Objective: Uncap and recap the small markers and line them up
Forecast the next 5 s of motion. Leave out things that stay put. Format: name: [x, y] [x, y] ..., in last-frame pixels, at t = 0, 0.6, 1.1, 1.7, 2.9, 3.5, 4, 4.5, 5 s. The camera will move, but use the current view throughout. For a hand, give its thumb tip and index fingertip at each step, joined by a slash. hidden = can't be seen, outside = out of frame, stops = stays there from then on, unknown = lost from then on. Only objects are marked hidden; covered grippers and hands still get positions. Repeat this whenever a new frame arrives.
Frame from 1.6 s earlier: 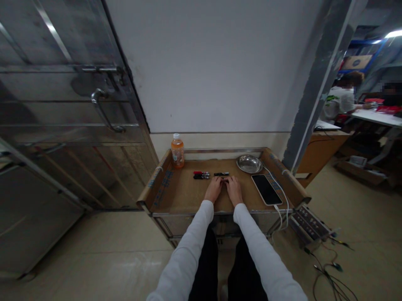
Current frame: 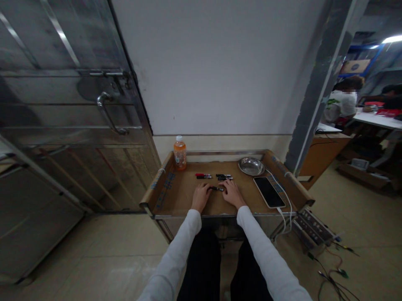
black marker: [217, 189] [222, 183] [219, 184] [224, 186] [225, 183] stops
black marker: [204, 177] [204, 177] [204, 177] [204, 177] [204, 177] [204, 177] [206, 179] [205, 182] [224, 181]
left hand: [210, 190]/[212, 187] [216, 180]/[216, 175] [211, 182]/[211, 178] [221, 189]/[223, 186] [221, 184]/[221, 183] [211, 182]/[209, 174] [208, 184]/[206, 177] [207, 184]/[205, 178] [223, 183]/[224, 182]
right hand: [225, 191]/[219, 185] [227, 185]/[223, 184] [225, 185]/[222, 186] [232, 182]/[228, 181] [230, 185]/[226, 179] [232, 185]/[227, 183] [228, 189]/[221, 188] [228, 189]/[221, 186] [228, 185]/[223, 179]

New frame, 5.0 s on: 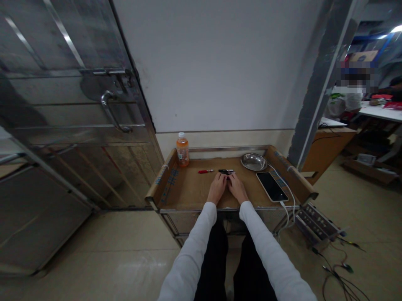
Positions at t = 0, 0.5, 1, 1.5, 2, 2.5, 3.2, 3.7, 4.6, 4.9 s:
red marker: [205, 171] [205, 171] [205, 171] [205, 171] [205, 171] [205, 171] [205, 171] [206, 171] [226, 176] [227, 175]
left hand: [225, 178]/[227, 177] [223, 176]/[221, 171] [216, 172]/[215, 172] [223, 177]/[221, 179] [227, 181]/[228, 180] [222, 178]/[225, 177] [223, 180]/[225, 179] [212, 177]/[213, 169] [227, 178]/[225, 172] [228, 179]/[229, 172]

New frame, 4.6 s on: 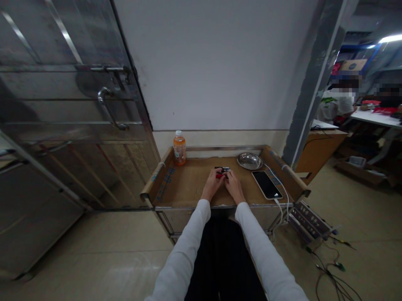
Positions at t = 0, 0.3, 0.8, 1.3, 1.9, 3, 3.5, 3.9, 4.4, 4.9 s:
left hand: [223, 176]/[221, 170] [224, 177]/[225, 170] [217, 173]/[215, 168] [215, 171]/[212, 169] [214, 171]/[211, 169] [224, 181]/[222, 181] [221, 178]/[222, 178] [222, 180]/[223, 180] [220, 180]/[221, 180] [210, 176]/[211, 174]
right hand: [226, 178]/[222, 174] [224, 179]/[221, 176] [224, 179]/[221, 176] [224, 179]/[221, 177] [224, 178]/[221, 177] [232, 173]/[230, 172] [228, 176]/[228, 174] [226, 179]/[224, 178] stops

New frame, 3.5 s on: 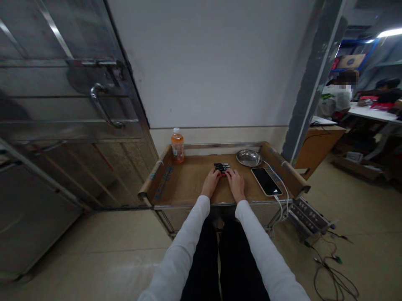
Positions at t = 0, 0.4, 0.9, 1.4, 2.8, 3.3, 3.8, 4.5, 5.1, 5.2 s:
left hand: [221, 176]/[222, 176] [222, 178]/[222, 177] [220, 178]/[220, 177] [209, 174]/[210, 171] [220, 180]/[222, 178] [221, 180]/[223, 179] [222, 169]/[224, 166] [221, 170]/[224, 165] [224, 175]/[226, 174] [226, 177]/[227, 175]

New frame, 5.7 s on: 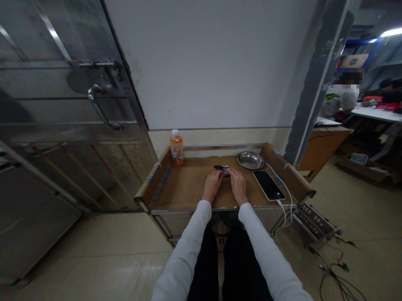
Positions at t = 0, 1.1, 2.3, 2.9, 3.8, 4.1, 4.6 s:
red marker: [224, 174] [205, 173] stops
black marker: [223, 174] [223, 174] [223, 175] [224, 175] [225, 179] [224, 175] [206, 175]
left hand: [223, 175]/[224, 173] [208, 174]/[211, 171] [220, 177]/[224, 177] [219, 178]/[224, 177] [223, 179]/[224, 177] [222, 176]/[223, 175] [211, 174]/[212, 174]

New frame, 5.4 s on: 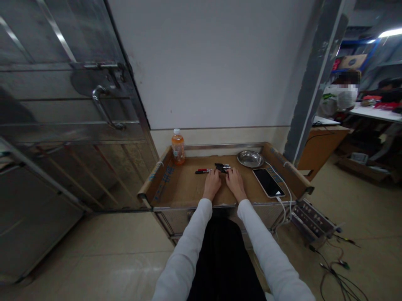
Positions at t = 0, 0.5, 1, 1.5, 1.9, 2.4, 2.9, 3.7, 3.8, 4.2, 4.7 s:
black marker: [224, 171] [222, 173] [222, 174] [224, 172] [225, 174] [219, 173] [204, 174] stops
left hand: [216, 177]/[219, 174] [218, 175]/[220, 175] [218, 176]/[220, 175] [221, 176]/[223, 167] [220, 176]/[220, 174] [220, 174]/[220, 171] [207, 175]/[207, 173] [218, 175]/[220, 171] [220, 174]/[221, 173] [217, 180]/[219, 178] [221, 173]/[222, 173]

